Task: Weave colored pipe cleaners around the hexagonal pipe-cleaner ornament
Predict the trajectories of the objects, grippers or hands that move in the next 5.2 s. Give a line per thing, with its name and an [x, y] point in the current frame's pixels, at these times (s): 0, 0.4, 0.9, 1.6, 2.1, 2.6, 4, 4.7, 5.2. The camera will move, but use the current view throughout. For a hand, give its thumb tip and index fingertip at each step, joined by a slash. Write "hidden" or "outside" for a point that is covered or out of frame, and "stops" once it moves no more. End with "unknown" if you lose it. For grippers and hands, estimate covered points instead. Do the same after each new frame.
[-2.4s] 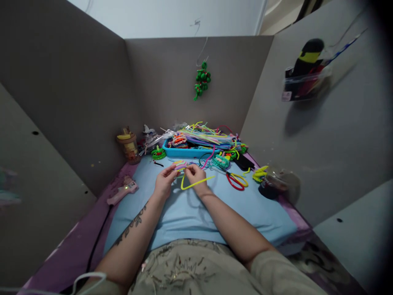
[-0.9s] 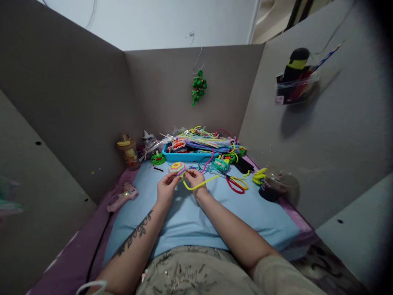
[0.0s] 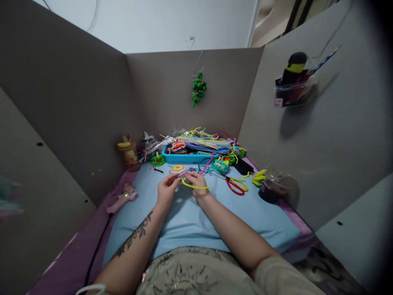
yellow pipe cleaner: [194, 187] [194, 188] [199, 171] [189, 174] [185, 181] [185, 178] [192, 172] [194, 174] [196, 173]
right hand: [185, 174]/[186, 177] [182, 178]/[184, 174] [193, 169]/[193, 170] [185, 174]/[189, 180] [185, 174]/[187, 177] [188, 173]/[189, 173] [187, 173]/[190, 174] [186, 175]/[188, 175] [187, 175]/[191, 173]

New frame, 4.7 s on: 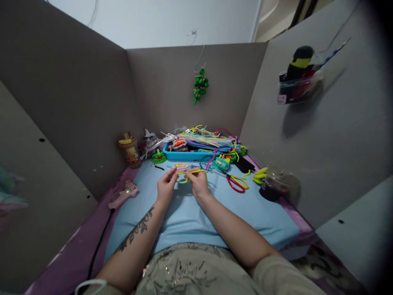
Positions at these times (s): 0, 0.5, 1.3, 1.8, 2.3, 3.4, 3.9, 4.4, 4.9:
multicolored woven pipe-cleaner ornament: [182, 170] [182, 167] [176, 168] [174, 169] [173, 169] [185, 166] [189, 169] [188, 164] [181, 169]
yellow pipe cleaner: [195, 171] [196, 171] [186, 168] [186, 168] [184, 168] [186, 169] [181, 174] [180, 174] [173, 184]
left hand: [179, 175]/[176, 168] [179, 176]/[175, 165] [174, 173]/[169, 166] [172, 172]/[167, 166] [171, 172]/[166, 165] [176, 173]/[176, 167] [171, 175]/[172, 175] [160, 168]/[164, 170] [177, 173]/[174, 167]
right hand: [186, 172]/[189, 172] [187, 172]/[192, 170] [187, 173]/[185, 170] [196, 170]/[194, 170] [194, 169]/[192, 169] [189, 170]/[191, 173] [194, 169]/[195, 170] [194, 168]/[197, 169] [185, 175]/[186, 177]

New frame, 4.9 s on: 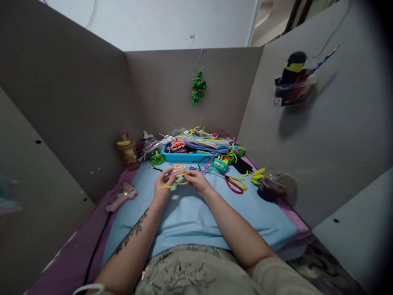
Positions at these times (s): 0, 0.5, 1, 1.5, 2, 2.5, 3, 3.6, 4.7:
multicolored woven pipe-cleaner ornament: [179, 170] [178, 170] [175, 170] [176, 170] [179, 171] [174, 170] [178, 169] [168, 167] [181, 171]
yellow pipe cleaner: [171, 185] [176, 190] [178, 192] [183, 185] [197, 175] [196, 177] [185, 171] [171, 165] [192, 166]
left hand: [176, 175]/[173, 169] [178, 177]/[175, 170] [179, 178]/[175, 171] [178, 177]/[174, 171] [179, 178]/[176, 171] [176, 175]/[171, 170] [175, 175]/[171, 171] [163, 172]/[158, 169] [179, 177]/[175, 170]
right hand: [184, 177]/[185, 178] [185, 174]/[188, 175] [184, 175]/[183, 176] [184, 175]/[184, 176] [184, 178]/[186, 177] [180, 177]/[182, 175] [184, 172]/[186, 173] [198, 163]/[196, 168] [187, 171]/[188, 175]

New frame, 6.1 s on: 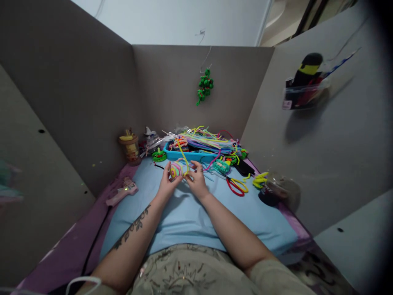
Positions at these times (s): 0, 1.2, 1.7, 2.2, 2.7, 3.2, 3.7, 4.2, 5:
yellow pipe cleaner: [184, 157] [170, 172] [165, 174] [165, 172] [166, 169] [166, 167] [168, 168] [168, 169] [161, 157]
left hand: [181, 176]/[170, 162] [181, 176]/[171, 174] [181, 176]/[171, 171] [179, 175]/[170, 167] [174, 172]/[175, 173] [177, 173]/[172, 172] [180, 174]/[174, 173] [177, 173]/[172, 171] [176, 173]/[165, 160]

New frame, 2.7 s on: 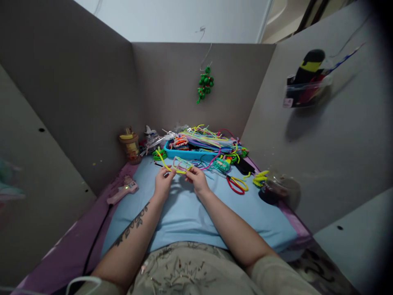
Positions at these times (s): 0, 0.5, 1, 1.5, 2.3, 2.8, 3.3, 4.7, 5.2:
multicolored woven pipe-cleaner ornament: [181, 167] [182, 172] [182, 172] [182, 174] [171, 166] [183, 175] [178, 174] [172, 168] [161, 167]
yellow pipe cleaner: [166, 167] [167, 166] [169, 167] [169, 168] [162, 156] [191, 172] [186, 171] [181, 171] [174, 177]
left hand: [175, 170]/[175, 172] [178, 172]/[173, 170] [180, 173]/[175, 172] [178, 172]/[173, 169] [177, 172]/[166, 159] [185, 186]/[183, 166] [183, 181]/[177, 163] unknown
right hand: [186, 171]/[189, 175] [185, 173]/[189, 176] [186, 174]/[188, 177] [183, 177]/[185, 176] [187, 172]/[187, 171] [194, 170]/[189, 165] [188, 180]/[182, 179] [184, 177]/[180, 171] [185, 185]/[173, 180]

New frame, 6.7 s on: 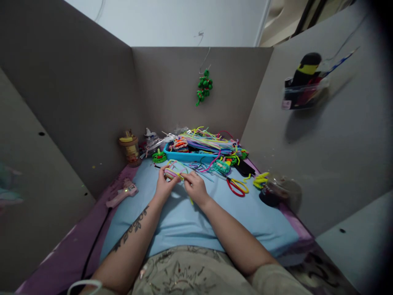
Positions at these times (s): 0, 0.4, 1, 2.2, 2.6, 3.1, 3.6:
yellow pipe cleaner: [185, 184] [182, 180] [179, 171] [174, 167] [175, 169] [176, 174] [174, 173]
left hand: [179, 177]/[170, 167] [176, 175]/[166, 165] [183, 182]/[177, 168] [178, 174]/[176, 169] [180, 177]/[177, 171] [183, 181]/[183, 174] [181, 181]/[180, 174]
right hand: [186, 180]/[179, 175] [184, 177]/[180, 175] [186, 178]/[185, 179] [185, 175]/[186, 170] [187, 174]/[187, 173] [192, 172]/[188, 167] [188, 174]/[188, 175]

